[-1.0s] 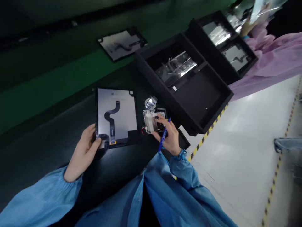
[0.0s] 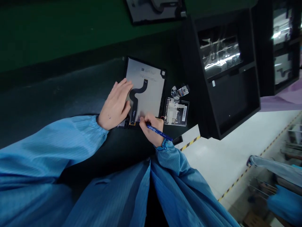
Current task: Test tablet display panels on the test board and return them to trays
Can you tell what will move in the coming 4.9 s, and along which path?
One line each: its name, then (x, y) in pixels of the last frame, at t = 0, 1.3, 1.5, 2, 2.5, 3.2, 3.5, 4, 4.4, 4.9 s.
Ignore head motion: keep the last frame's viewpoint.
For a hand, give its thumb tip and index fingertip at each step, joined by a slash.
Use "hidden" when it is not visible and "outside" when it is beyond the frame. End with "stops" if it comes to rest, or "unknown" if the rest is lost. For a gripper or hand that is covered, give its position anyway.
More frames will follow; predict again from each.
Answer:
tablet display panel with flex cable: (144, 93) (144, 93) (144, 93) (144, 93) (144, 93) (144, 93) (144, 93) (144, 93) (144, 93) (146, 111)
small test circuit board: (177, 112) (177, 112) (177, 112) (175, 119) (178, 119) (180, 120) (182, 120) (183, 120) (190, 123) (190, 123)
left hand: (129, 101)/(137, 83) (172, 119)/(176, 110) (176, 122)/(175, 115) (166, 116)/(166, 114) (166, 117)/(165, 116) (166, 117)/(165, 116) (166, 116)/(165, 116) (165, 116)/(165, 115) (140, 113)/(134, 87) (135, 84)/(150, 91)
right hand: (141, 117)/(148, 126) (175, 119)/(172, 106) (182, 117)/(185, 108) (182, 116)/(181, 111) (182, 116)/(181, 112) (182, 116)/(181, 113) (179, 117)/(180, 113) (171, 116)/(178, 106) (160, 140)/(176, 110) (173, 143)/(187, 103)

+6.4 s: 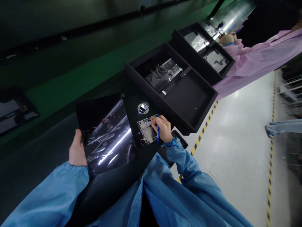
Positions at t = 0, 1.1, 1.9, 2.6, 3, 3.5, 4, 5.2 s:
tablet display panel with flex cable: (107, 134) (115, 127) (119, 127) (121, 130) (122, 130) (125, 137) (122, 130) (125, 122)
clear protective film: (107, 134) (115, 127) (118, 127) (114, 128) (111, 129) (104, 135) (95, 129) (85, 91)
left hand: (80, 129)/(92, 125) (91, 121)/(104, 117) (94, 123)/(107, 120) (98, 124)/(112, 121) (100, 123)/(114, 120) (108, 127)/(119, 125) (99, 120)/(108, 118) (101, 109)/(117, 109)
right hand: (154, 120)/(153, 127) (135, 138)/(133, 134) (146, 101)/(141, 98) (134, 113)/(140, 115) (139, 116)/(144, 117) (95, 88)/(104, 94) (125, 96)/(123, 73) (149, 67)/(145, 69)

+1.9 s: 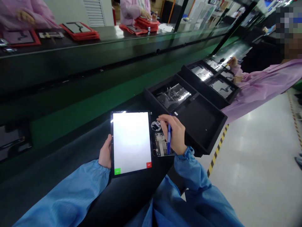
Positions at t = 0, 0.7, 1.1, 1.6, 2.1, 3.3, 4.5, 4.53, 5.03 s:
tablet display panel with flex cable: (132, 143) (134, 145) (134, 146) (136, 153) (136, 145) (140, 138) (123, 143) stops
clear protective film: (132, 143) (134, 143) (133, 144) (129, 148) (119, 142) (116, 111) (123, 143) stops
left hand: (113, 137)/(123, 135) (116, 138)/(127, 136) (118, 137)/(129, 135) (124, 141)/(132, 140) (119, 134)/(126, 133) (123, 125)/(135, 126) (103, 138)/(113, 139) stops
right hand: (162, 122)/(158, 119) (152, 131)/(156, 133) (157, 134)/(160, 136) (129, 111)/(132, 115) (147, 117)/(146, 100) (167, 97)/(163, 97) (168, 137)/(165, 137) stops

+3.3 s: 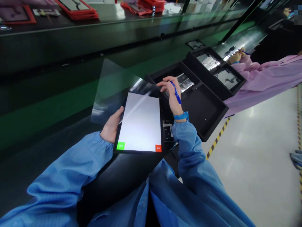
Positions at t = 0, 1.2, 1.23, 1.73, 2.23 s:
tablet display panel with flex cable: (141, 123) (125, 127) stops
small test circuit board: (170, 132) (170, 132) (170, 132) (170, 132) (165, 127)
clear protective film: (118, 93) (125, 127) stops
left hand: (125, 109)/(136, 111) (105, 121)/(115, 122) (105, 121)/(115, 122) (105, 120)/(113, 121) (106, 120)/(109, 119)
right hand: (169, 81)/(165, 81) (168, 124)/(165, 124) (168, 124)/(165, 125) (167, 124)/(165, 124) (154, 131)/(156, 129)

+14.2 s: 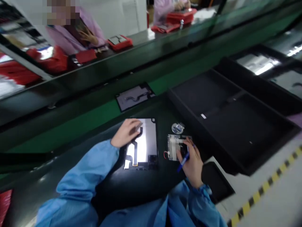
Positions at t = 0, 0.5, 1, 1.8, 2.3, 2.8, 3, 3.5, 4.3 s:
small test circuit board: (180, 148) (178, 149) (179, 149) (179, 149) (179, 149) (179, 149) (179, 149) (178, 150) (175, 153)
left hand: (140, 133)/(142, 125) (141, 135)/(136, 133) (137, 131)/(136, 129) (139, 130)/(139, 131) (148, 149)/(153, 146) (147, 149)/(158, 142) (152, 151)/(160, 142) (162, 150)/(159, 148) (161, 151)/(159, 150)
right hand: (179, 150)/(183, 142) (181, 152)/(184, 145) (135, 156)/(141, 159) (143, 151)/(150, 158) (149, 148)/(154, 146) (154, 153)/(161, 152) (156, 153)/(161, 152) (176, 147)/(174, 143) (173, 150)/(171, 146)

